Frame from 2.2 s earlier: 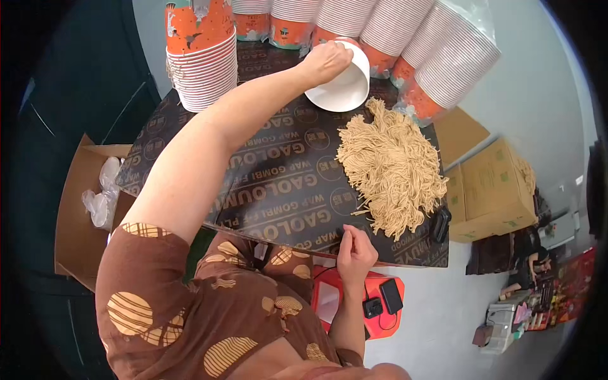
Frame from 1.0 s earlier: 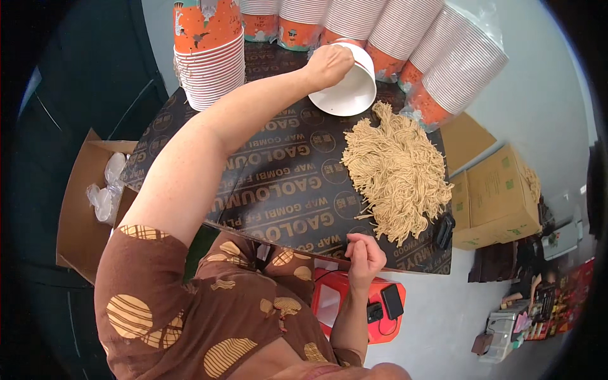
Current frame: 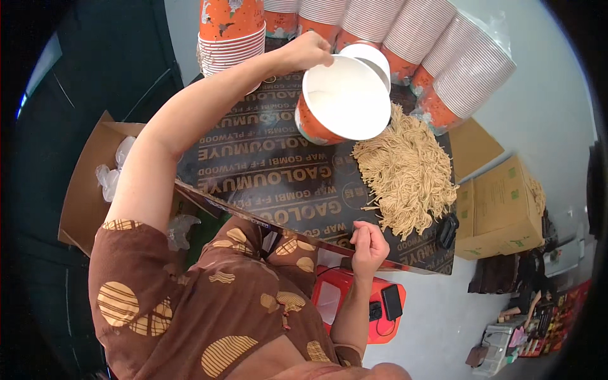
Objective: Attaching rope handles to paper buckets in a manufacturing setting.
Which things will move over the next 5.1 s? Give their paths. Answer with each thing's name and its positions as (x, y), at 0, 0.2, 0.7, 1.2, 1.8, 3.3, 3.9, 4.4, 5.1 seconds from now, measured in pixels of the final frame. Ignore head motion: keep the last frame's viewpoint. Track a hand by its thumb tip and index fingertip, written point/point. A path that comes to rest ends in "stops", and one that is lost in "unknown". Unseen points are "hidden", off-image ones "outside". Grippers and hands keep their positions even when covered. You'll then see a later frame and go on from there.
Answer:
orange paper bucket with white interior: (340, 103) (318, 116) (295, 135) (297, 135) (297, 135) (297, 135) (312, 128) (298, 155) (306, 161)
tan rope strand: hidden hidden hidden hidden hidden (322, 252) (347, 230) (347, 230) (336, 214)
left hand: (329, 62)/(318, 63) (300, 77)/(286, 80) (271, 85)/(268, 94) (230, 112)/(230, 109) (225, 135)/(227, 128) (284, 173)/(290, 156) (288, 176)/(297, 176) (290, 204)/(293, 198) (301, 215)/(303, 208)
right hand: (363, 227)/(355, 223) (362, 227)/(355, 224) (387, 237)/(379, 235) (413, 213)/(414, 208) (405, 197)/(402, 189) (270, 281)/(268, 278) (316, 242)/(312, 240) (326, 241)/(326, 233) (337, 220)/(356, 211)

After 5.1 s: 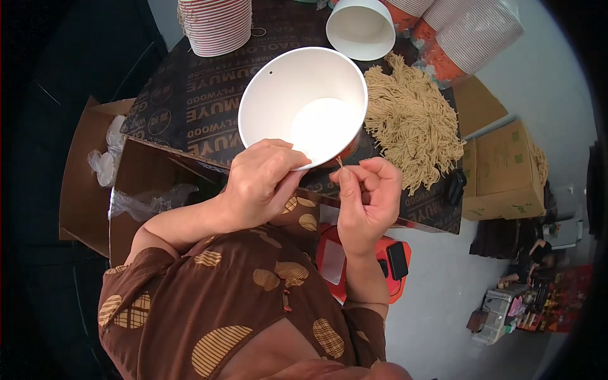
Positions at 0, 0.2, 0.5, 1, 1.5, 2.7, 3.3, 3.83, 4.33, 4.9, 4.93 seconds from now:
orange paper bucket with white interior: (304, 108) (305, 108) (310, 96) (319, 99) stops
tan rope strand: (341, 165) (340, 167) (340, 170) (341, 182) (328, 184) (353, 154) (347, 157) (327, 181) stops
left hand: (301, 167)/(304, 159) (302, 167)/(305, 158) (313, 124)/(313, 113) (322, 170)/(295, 182) (330, 172)/(314, 193) (290, 163)/(285, 163) (304, 163)/(298, 168) (325, 167)/(316, 183) (321, 175)/(317, 182) (320, 178)/(322, 165) (321, 179)/(323, 166)
right hand: (343, 172)/(363, 162) (341, 174)/(360, 162) (343, 176)/(361, 166) (341, 187)/(358, 181) (325, 188)/(333, 182) (354, 158)/(354, 165) (349, 162)/(348, 167) (328, 185)/(331, 186) (330, 184)/(330, 183) (333, 180)/(333, 180) (333, 180)/(333, 180)

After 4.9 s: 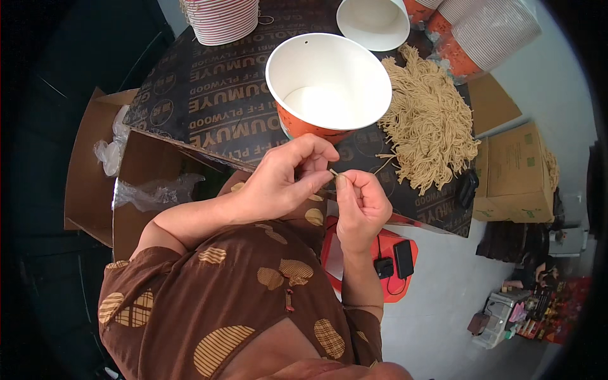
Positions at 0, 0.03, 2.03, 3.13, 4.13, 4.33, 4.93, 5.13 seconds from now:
orange paper bucket with white interior: (327, 89) (327, 89) (327, 89) (331, 83) (334, 116) (326, 121) (334, 129) (334, 128)
tan rope strand: (335, 174) (336, 174) (363, 138) hidden (374, 182) (371, 193) hidden hidden
left hand: (326, 175)/(328, 161) (326, 176)/(329, 162) (309, 150)/(293, 181) (350, 113)/(354, 113) (333, 163)/(332, 156) (326, 173)/(327, 165) (307, 188)/(307, 179) (302, 191)/(304, 181)
right hand: (340, 177)/(340, 177) (340, 177)/(340, 177) (365, 143)/(364, 143) (362, 130)/(362, 130) (343, 184)/(346, 182) (332, 196)/(336, 197) (331, 186)/(313, 194) (323, 184)/(307, 193)

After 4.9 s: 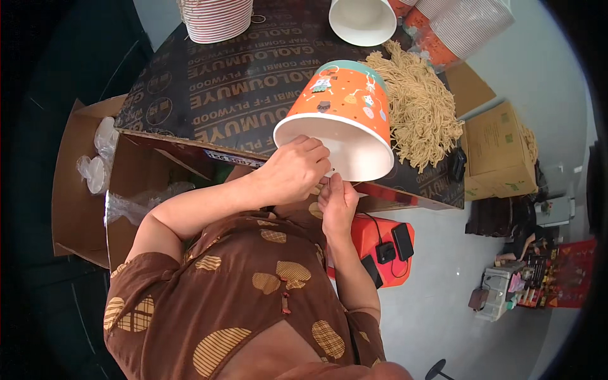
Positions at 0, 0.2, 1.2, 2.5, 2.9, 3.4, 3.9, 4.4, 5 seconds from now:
orange paper bucket with white interior: (337, 118) (337, 117) (323, 110) (321, 98) (322, 98) (329, 101) (336, 108) stops
tan rope strand: hidden hidden hidden (325, 167) (323, 171) (323, 174) hidden hidden (337, 173)
left hand: (316, 177)/(316, 168) (311, 180)/(313, 170) (309, 170)/(314, 161) (308, 161)/(316, 150) (310, 162)/(317, 151) (314, 166)/(316, 159) (325, 163)/(320, 165) (330, 160)/(323, 164) (336, 160)/(329, 166)
right hand: (337, 173)/(319, 183) (329, 172)/(314, 183) (361, 159)/(354, 168) (313, 180)/(316, 182) (313, 189)/(316, 189) (327, 184)/(330, 174) (344, 170)/(347, 164) (342, 170)/(346, 165) (344, 176)/(348, 176)

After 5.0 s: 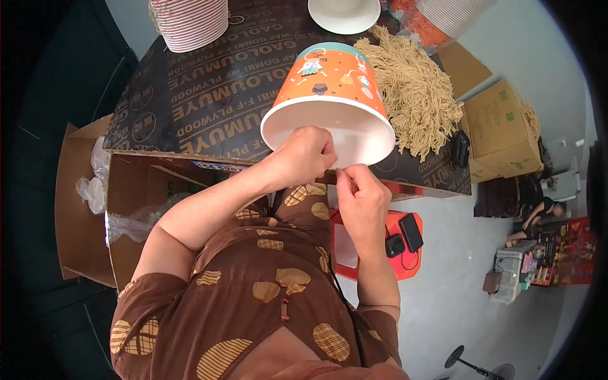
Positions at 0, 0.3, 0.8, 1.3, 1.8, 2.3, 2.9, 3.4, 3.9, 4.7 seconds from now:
orange paper bucket with white interior: (329, 104) (331, 104) (333, 105) (333, 106) (327, 102) (326, 102) (324, 104) (317, 99) (331, 100) (310, 95)
left hand: (330, 157)/(324, 164) (330, 161)/(326, 166) (332, 166)/(329, 167) (330, 160)/(327, 160) (326, 155)/(322, 158) (325, 157)/(320, 159) (323, 161)/(323, 164) (320, 163)/(323, 161) (320, 161)/(329, 147) (310, 158)/(314, 148)
right hand: (341, 174)/(345, 173) (346, 170)/(342, 175) (339, 168)/(334, 170) (346, 171)/(350, 154) (337, 160)/(332, 151) (334, 162)/(335, 164) (332, 171)/(332, 172) (341, 168)/(343, 157) (338, 170)/(339, 154) (336, 166)/(336, 155)

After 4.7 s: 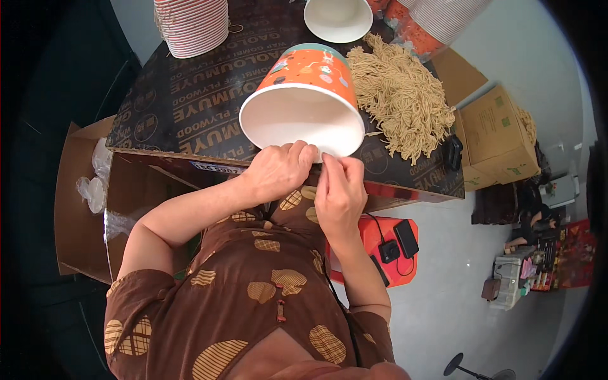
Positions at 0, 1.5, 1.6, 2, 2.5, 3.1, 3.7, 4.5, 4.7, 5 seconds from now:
orange paper bucket with white interior: (303, 101) (316, 122) (315, 122) (313, 123) (316, 123) (318, 124) (319, 124) (317, 121) (316, 119) (312, 112)
left hand: (303, 162)/(307, 151) (302, 175)/(304, 167) (303, 174)/(303, 166) (305, 166)/(302, 160) (304, 162)/(302, 156) (301, 168)/(302, 157) (300, 170)/(304, 155) (303, 163)/(304, 152) (301, 165)/(303, 151) (302, 156)/(302, 149)
right hand: (327, 168)/(328, 158) (314, 183)/(320, 184) (315, 184)/(319, 187) (313, 189)/(314, 190) (314, 193)/(315, 193) (316, 195)/(324, 184) (314, 186)/(317, 177) (313, 189)/(313, 181) (310, 188)/(311, 184) (310, 181)/(311, 176)

